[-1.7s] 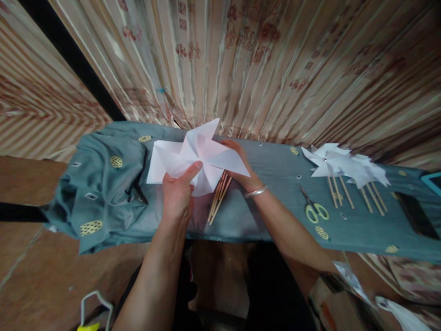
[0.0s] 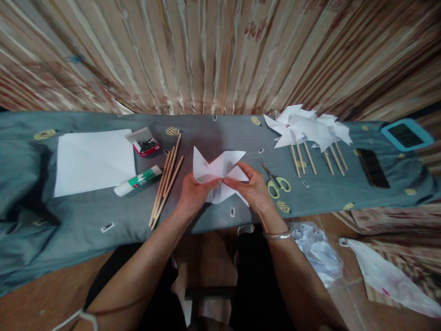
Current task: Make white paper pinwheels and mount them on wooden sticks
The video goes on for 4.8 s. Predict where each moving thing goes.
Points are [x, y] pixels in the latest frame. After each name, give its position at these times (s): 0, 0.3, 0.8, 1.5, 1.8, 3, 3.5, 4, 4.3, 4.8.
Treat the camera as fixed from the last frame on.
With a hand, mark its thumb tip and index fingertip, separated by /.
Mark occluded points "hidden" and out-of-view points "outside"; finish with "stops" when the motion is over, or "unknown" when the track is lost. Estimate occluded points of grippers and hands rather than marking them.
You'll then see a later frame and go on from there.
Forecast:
white paper pinwheel: [220, 177] [221, 178] [222, 182] [190, 160] [192, 162] [208, 168] [229, 174] stops
small metal thumbtack: hidden hidden hidden hidden hidden [257, 172] [235, 178] [234, 181] stops
left hand: [224, 179]/[217, 175] [225, 182]/[218, 172] [226, 186]/[217, 173] [192, 162]/[183, 158] [194, 163]/[185, 160] [210, 169]/[201, 164] [232, 176]/[224, 164] [234, 181]/[226, 168] [235, 182]/[227, 168] [232, 180]/[224, 164]
right hand: [223, 180]/[227, 164] [223, 180]/[229, 163] [223, 183]/[230, 165] [232, 179]/[225, 178] [226, 182]/[221, 184] [257, 175]/[257, 173] [237, 182]/[234, 182] [235, 183]/[234, 182] stops

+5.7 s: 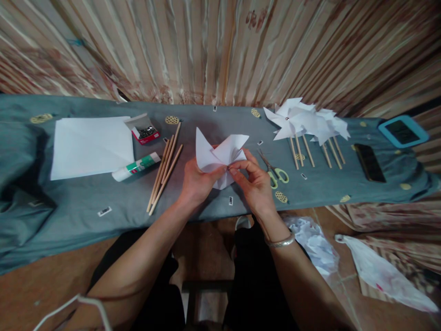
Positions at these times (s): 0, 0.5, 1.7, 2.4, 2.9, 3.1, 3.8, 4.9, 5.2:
left hand: [227, 167]/[219, 153] [228, 167]/[219, 155] [229, 172]/[221, 156] [228, 174]/[221, 168] [227, 172]/[220, 168] stops
right hand: [230, 170]/[230, 170] [229, 170]/[230, 170] [229, 173]/[251, 140] [227, 174]/[243, 144] [227, 172]/[245, 143] [227, 171]/[244, 143] stops

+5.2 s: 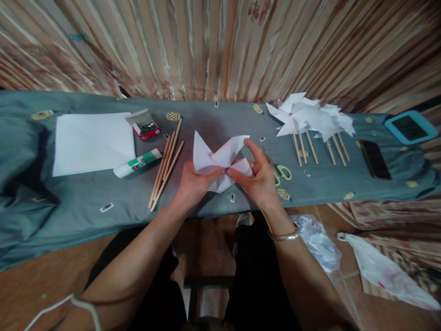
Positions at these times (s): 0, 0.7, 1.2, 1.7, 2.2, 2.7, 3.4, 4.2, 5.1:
white paper pinwheel: [224, 167] [224, 169] [223, 169] [223, 177] [218, 186] [223, 202] [222, 220] [229, 241] [262, 256]
wooden stick: [167, 177] [167, 177] [167, 177] [174, 160] [178, 163] [197, 181] [176, 186] [199, 202] [206, 203]
left hand: [227, 169]/[218, 164] [227, 171]/[219, 165] [220, 173]/[216, 164] [174, 160]/[175, 156] [184, 161]/[188, 163] [209, 181]/[208, 179] [194, 183]/[191, 175] [211, 207]/[212, 204] [222, 203]/[223, 205]
right hand: [226, 171]/[243, 140] [227, 170]/[247, 140] [230, 172]/[248, 143] [230, 180]/[249, 146] [224, 190]/[242, 150] [236, 204]/[288, 153] [238, 219]/[302, 186] [248, 233]/[229, 229] [274, 243]/[285, 222]

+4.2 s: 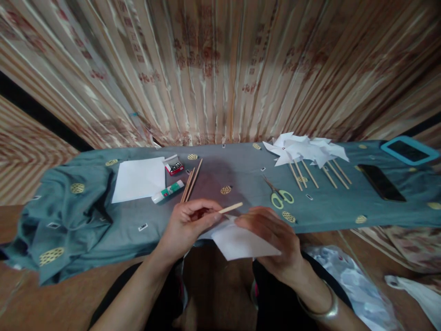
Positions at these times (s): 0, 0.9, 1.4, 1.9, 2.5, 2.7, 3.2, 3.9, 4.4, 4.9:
white paper pinwheel: [236, 237] [254, 240] [252, 240] [251, 232] [241, 207] [241, 206] [241, 204] [236, 201] stops
wooden stick: [215, 214] [220, 215] [221, 217] [224, 218] [209, 216] [210, 217] [206, 216] [201, 215] stops
left hand: [223, 217]/[224, 215] [231, 215]/[231, 216] [234, 217]/[231, 218] [233, 218]/[232, 220] [228, 214]/[231, 211] [229, 214]/[231, 211] [234, 216]/[232, 210] [234, 206]/[230, 203] [232, 204]/[227, 202] [232, 206]/[226, 207]
right hand: [249, 234]/[235, 228] [264, 237]/[262, 216] [261, 233]/[259, 212] [262, 227]/[258, 213] [247, 207]/[250, 203] [245, 207]/[247, 200] [245, 205]/[243, 202] [240, 202]/[240, 200] [239, 204]/[239, 203] [237, 206]/[240, 207]

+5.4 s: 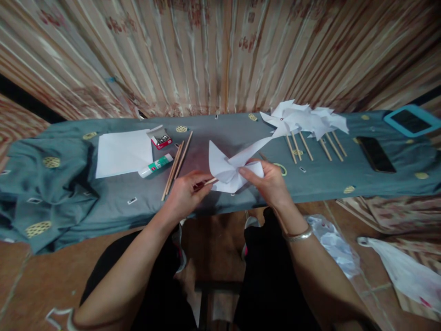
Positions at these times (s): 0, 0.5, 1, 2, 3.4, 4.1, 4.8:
white paper pinwheel: [235, 169] [235, 185] [219, 197] stops
wooden stick: [205, 183] [216, 208] [213, 225] [215, 221] [215, 223] [213, 223] [214, 226]
left hand: [213, 186]/[217, 183] [218, 212]/[223, 214] [217, 225]/[221, 223] [219, 222]/[222, 219] [218, 222]/[223, 222] [214, 218]/[223, 222] [214, 218]/[223, 222]
right hand: [239, 170]/[241, 170] [237, 188]/[239, 184] [221, 197]/[225, 193] [221, 196]/[227, 196] [219, 196]/[227, 194] stops

